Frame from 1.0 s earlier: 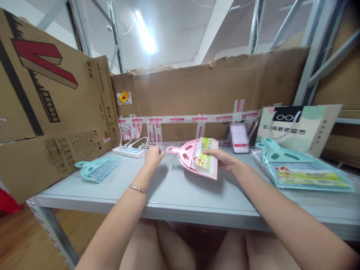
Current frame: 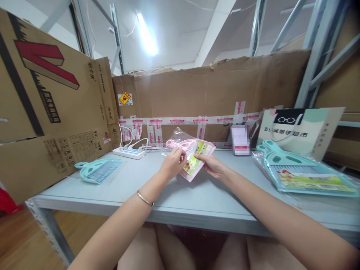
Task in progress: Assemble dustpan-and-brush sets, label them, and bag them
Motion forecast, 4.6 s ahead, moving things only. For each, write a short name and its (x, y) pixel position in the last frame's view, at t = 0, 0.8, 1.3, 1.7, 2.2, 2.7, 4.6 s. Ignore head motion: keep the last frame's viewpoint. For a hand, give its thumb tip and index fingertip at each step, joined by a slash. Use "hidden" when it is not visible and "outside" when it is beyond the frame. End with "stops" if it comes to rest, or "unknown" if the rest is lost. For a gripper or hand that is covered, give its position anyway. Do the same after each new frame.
pink dustpan: (192, 156) (194, 150) (190, 157) (190, 158) (187, 149) (190, 146) (180, 154)
pink brush: (188, 149) (187, 145) (185, 149) (187, 153) (183, 144) (187, 141) (176, 150)
colorful paper label: (196, 159) (198, 154) (190, 155) (188, 154) (183, 146) (187, 145) (184, 156)
clear plastic bag: (180, 143) (185, 140) (186, 149) (189, 155) (185, 149) (187, 148) (185, 158)
left hand: (184, 157)/(186, 159) (193, 159)/(188, 148) (185, 158)/(183, 150) (180, 152)/(183, 155) (180, 158)/(180, 149) (183, 157)/(169, 138) (172, 151)/(166, 148)
right hand: (193, 156)/(192, 151) (194, 152)/(195, 147) (201, 150)/(200, 151) (201, 155)/(196, 151) (201, 155)/(199, 151) (202, 154)/(201, 151) (198, 152)/(199, 157)

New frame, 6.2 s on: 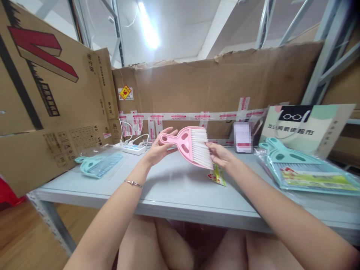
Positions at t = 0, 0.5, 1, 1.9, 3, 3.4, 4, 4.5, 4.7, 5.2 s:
pink dustpan: (191, 147) (178, 148) (161, 151) (165, 156) stops
pink brush: (190, 144) (186, 143) (182, 157) (189, 163) stops
teal dustpan: (302, 170) (302, 170) (302, 170) (298, 168) (192, 143) (215, 136) (224, 130) (185, 139) (186, 142) (167, 131)
teal brush: (293, 160) (293, 160) (293, 160) (291, 159) (187, 140) (211, 135) (221, 127) (185, 135) (187, 136) (198, 117)
colorful paper label: (316, 179) (316, 179) (316, 179) (311, 180) (199, 145) (221, 155) (221, 172) stops
clear plastic bag: (307, 173) (307, 173) (307, 173) (305, 174) (196, 146) (144, 135) (116, 136) stops
left hand: (174, 143)/(173, 131) (175, 146)/(169, 138) (162, 152)/(159, 156) (163, 160)/(170, 161) (179, 135)/(174, 142) (135, 129)/(135, 134) (126, 134)/(116, 127) (168, 138)/(164, 127) (174, 141)/(168, 128) (162, 133)/(153, 127)
right hand: (205, 145)/(206, 142) (188, 146)/(184, 142) (187, 162)/(185, 165) (339, 177)/(357, 186) (206, 144)/(206, 148) (228, 137)/(229, 140) (236, 135)/(241, 136) (202, 134)/(204, 129) (185, 143)/(184, 138) (192, 129)/(188, 129)

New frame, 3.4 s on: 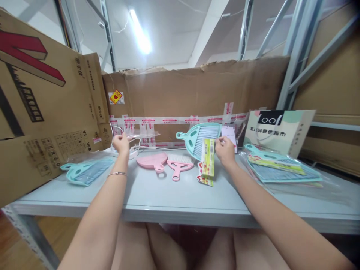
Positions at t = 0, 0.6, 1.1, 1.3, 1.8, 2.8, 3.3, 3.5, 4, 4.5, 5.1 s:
teal dustpan: (202, 140) (211, 134) (172, 144) (172, 147) (153, 137) (146, 157) (153, 155) (158, 155) (153, 157) stops
teal brush: (198, 139) (207, 131) (169, 141) (170, 143) (180, 124) (172, 163) (176, 163) stops
colorful paper label: (208, 157) (206, 174) stops
clear plastic bag: (135, 140) (105, 141) stops
teal dustpan: (278, 167) (278, 167) (278, 167) (278, 167) (278, 167) (278, 167) (278, 167) (276, 168) (246, 143) (184, 147) (189, 146)
teal brush: (272, 159) (272, 159) (272, 159) (272, 159) (272, 159) (272, 159) (272, 159) (269, 159) (242, 135) (179, 142) (185, 141)
colorful paper label: (276, 164) (276, 164) (276, 164) (276, 164) (276, 164) (276, 164) (276, 164) (273, 166) (243, 141) (184, 143) (190, 143)
clear plastic bag: (287, 175) (287, 175) (287, 175) (287, 175) (287, 175) (287, 175) (287, 175) (281, 175) (249, 152) (188, 154) (191, 151)
left hand: (126, 133)/(126, 138) (117, 139)/(106, 132) (158, 142)/(154, 133) (163, 145)/(158, 134) (152, 138)/(143, 132) (170, 172)/(165, 164) (168, 156)/(162, 150) (169, 157)/(165, 153) (172, 147)/(170, 151) (171, 141)/(168, 141) (178, 140)/(174, 147)
right hand: (214, 140)/(216, 143) (222, 138)/(226, 139) (190, 139)/(192, 133) (175, 147)/(174, 142) (181, 133)/(177, 133) (181, 161)/(180, 166) (249, 149)/(254, 148) (289, 166)/(304, 168) (268, 138)/(270, 136) (201, 137)/(205, 140) (200, 143)/(202, 143)

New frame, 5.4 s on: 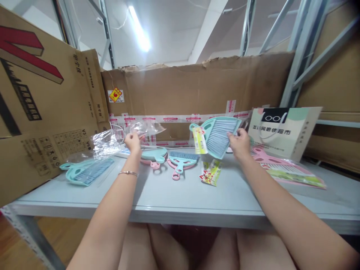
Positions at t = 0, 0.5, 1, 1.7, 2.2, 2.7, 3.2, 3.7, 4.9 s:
teal dustpan: (218, 135) (222, 131) (182, 146) (151, 138) (155, 151) (149, 154) stops
teal brush: (214, 133) (218, 129) (180, 142) (179, 144) (180, 159) stops
colorful paper label: (199, 140) (196, 156) stops
clear plastic bag: (145, 130) (113, 139) (112, 158) stops
pink dustpan: (281, 169) (281, 169) (281, 169) (281, 169) (281, 169) (269, 165) (177, 146) (175, 139) hidden
pink brush: (274, 162) (274, 162) (274, 162) (274, 162) (274, 162) (264, 158) (174, 140) (171, 134) hidden
colorful paper label: (292, 176) (292, 176) (292, 176) (292, 176) (292, 176) (273, 169) (179, 147) (180, 140) (223, 163)
clear plastic bag: (289, 174) (289, 174) (289, 174) (289, 174) (289, 174) (274, 174) (181, 155) (181, 143) (116, 139)
left hand: (135, 130)/(137, 135) (125, 139)/(102, 141) (175, 138)/(176, 131) (160, 138)/(153, 135) (152, 158)/(159, 156) (160, 140)/(166, 138) (170, 137)/(167, 135) (162, 134)/(157, 142) (135, 136)/(121, 127)
right hand: (224, 134)/(229, 133) (231, 132)/(236, 132) (199, 138)/(200, 134) (190, 148)/(180, 146) (225, 149)/(220, 147) (283, 156)/(303, 163) (192, 135)/(197, 137) (189, 142)/(189, 143) unknown

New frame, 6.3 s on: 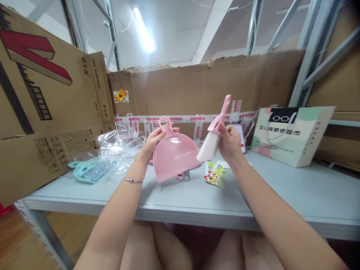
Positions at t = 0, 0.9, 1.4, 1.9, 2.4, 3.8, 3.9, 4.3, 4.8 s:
pink dustpan: (173, 154) (173, 160) (174, 163) (187, 161) (187, 161) (189, 161) (190, 162) (185, 162) (186, 162)
pink brush: (215, 131) (196, 148) (191, 157) (188, 156) (188, 155) (189, 156) (189, 156) (185, 157) (185, 157)
left hand: (168, 131)/(173, 125) (181, 139)/(185, 132) (181, 140)/(177, 127) (188, 145)/(184, 128) (187, 145)/(182, 126) (190, 148)/(184, 131) (191, 150)/(188, 140) (185, 149)/(184, 148) (185, 150)/(184, 148)
right hand: (221, 125)/(222, 132) (207, 135)/(210, 140) (192, 143)/(196, 148) (190, 142)/(193, 144) (192, 142)/(195, 145) (189, 140)/(188, 144) (192, 139)/(190, 142) (215, 164)/(219, 157) (220, 163)/(228, 159)

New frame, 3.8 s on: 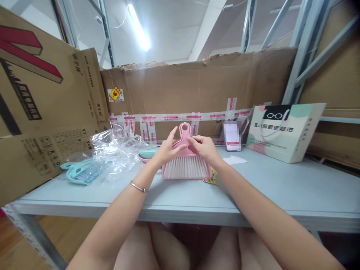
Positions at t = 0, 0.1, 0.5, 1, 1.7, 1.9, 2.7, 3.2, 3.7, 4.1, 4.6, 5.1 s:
pink dustpan: (185, 160) (186, 160) (181, 161) (182, 161) (182, 162) (183, 161) (175, 153) (179, 151) (175, 151) (176, 155) (177, 153) (180, 155)
pink brush: (185, 154) (185, 155) (181, 155) (181, 155) (182, 157) (182, 156) (172, 147) (176, 146) (173, 144) (173, 148) (175, 146) (177, 147)
colorful paper label: (235, 160) (235, 160) (235, 160) (222, 162) (217, 160) (213, 142) (169, 143) (200, 132) (164, 154) (166, 158) (170, 151) (170, 148)
left hand: (185, 146)/(180, 129) (186, 149)/(184, 139) (181, 148)/(180, 147) (181, 148)/(180, 147) (181, 149)/(180, 148) (181, 148)/(181, 146) (173, 138)/(171, 141) (173, 138)/(171, 141) (174, 140)/(171, 143) (176, 141)/(174, 143) (176, 141)/(173, 142) (180, 155)/(176, 143)
right hand: (185, 138)/(184, 142) (187, 137)/(186, 141) (211, 162)/(215, 155) (217, 161)/(224, 157) (225, 162)/(221, 158) (221, 143)/(220, 144) (185, 152)/(178, 154) (206, 131)/(213, 123) (187, 156)/(183, 154) (188, 152)/(187, 146) (188, 149)/(194, 139) (187, 148)/(188, 148)

